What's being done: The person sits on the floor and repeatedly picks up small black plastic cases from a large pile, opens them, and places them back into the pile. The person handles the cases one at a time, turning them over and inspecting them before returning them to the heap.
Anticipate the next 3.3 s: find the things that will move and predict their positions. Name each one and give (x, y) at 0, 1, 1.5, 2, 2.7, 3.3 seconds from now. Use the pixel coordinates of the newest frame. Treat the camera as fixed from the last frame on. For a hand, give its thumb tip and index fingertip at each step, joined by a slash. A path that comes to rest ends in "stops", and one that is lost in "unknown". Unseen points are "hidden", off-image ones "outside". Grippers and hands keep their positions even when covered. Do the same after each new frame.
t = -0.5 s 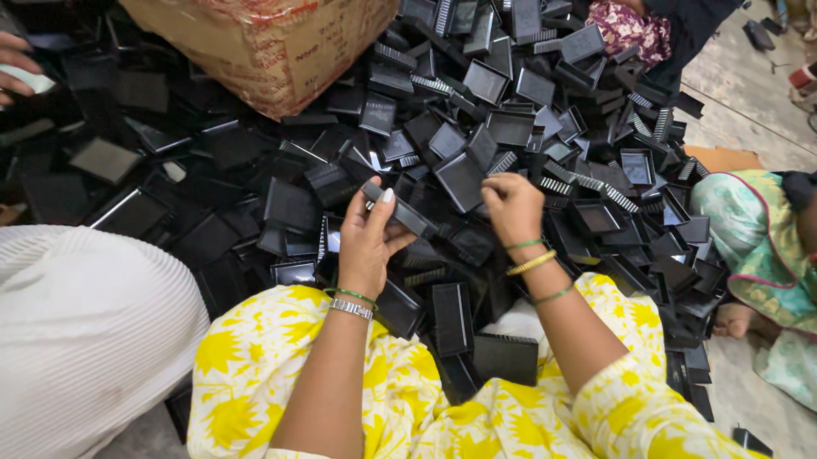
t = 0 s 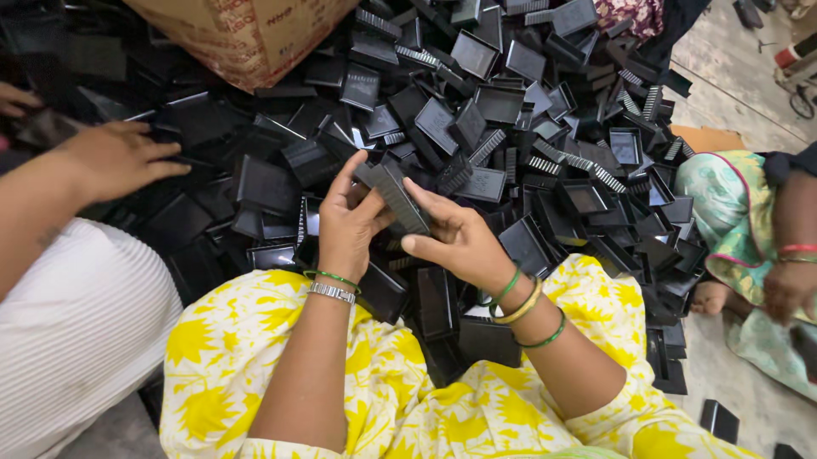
left hand: (385, 187)/(368, 153) (354, 173)/(376, 166) (324, 170)/(344, 160) (344, 176)/(342, 166) (322, 168)/(338, 151) (305, 176)/(323, 153)
right hand: (413, 240)/(409, 186) (410, 218)/(410, 168) outside (379, 122)/(367, 98) (381, 96)/(393, 89) (391, 149)/(393, 142)

